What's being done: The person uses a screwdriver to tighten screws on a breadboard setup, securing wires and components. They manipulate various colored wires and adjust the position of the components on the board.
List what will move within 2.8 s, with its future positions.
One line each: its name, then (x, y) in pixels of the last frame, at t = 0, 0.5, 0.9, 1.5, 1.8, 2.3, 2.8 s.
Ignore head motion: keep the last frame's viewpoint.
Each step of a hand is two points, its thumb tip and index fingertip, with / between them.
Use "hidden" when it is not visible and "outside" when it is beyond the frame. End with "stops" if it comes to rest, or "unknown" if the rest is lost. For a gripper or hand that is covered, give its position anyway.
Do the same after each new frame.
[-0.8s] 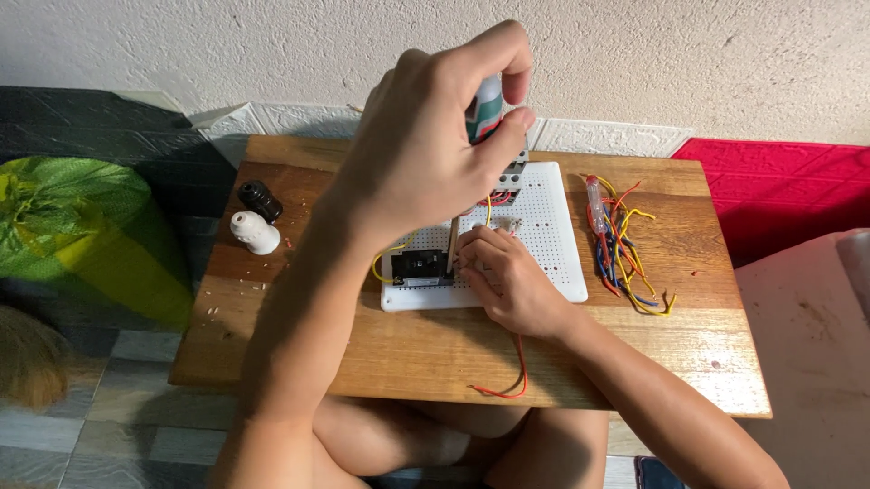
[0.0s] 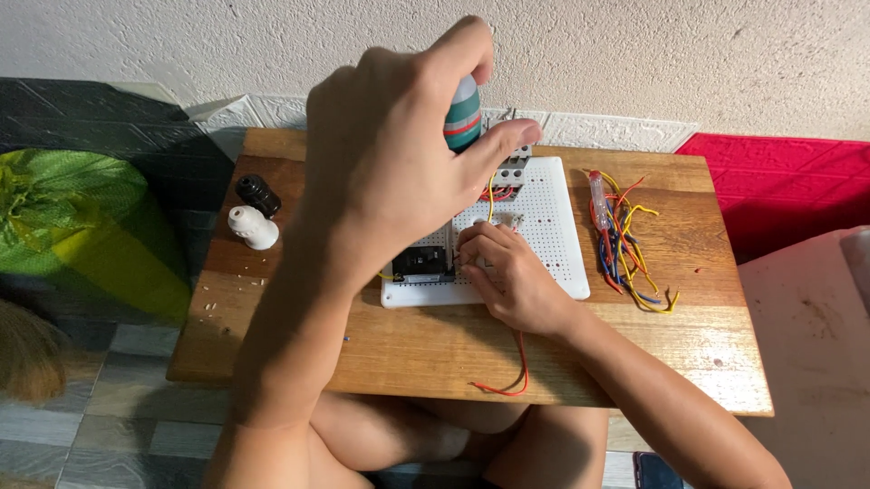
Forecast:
green and grey screwdriver: (461, 136) (468, 153) (465, 155) (473, 151) (474, 156) (475, 154) (471, 171)
left hand: (534, 128)/(466, 86) (526, 177)/(536, 133) (530, 174)/(519, 139) (532, 163)/(507, 125) (528, 182)/(529, 139) (516, 200)/(528, 132) (557, 209)/(528, 179)

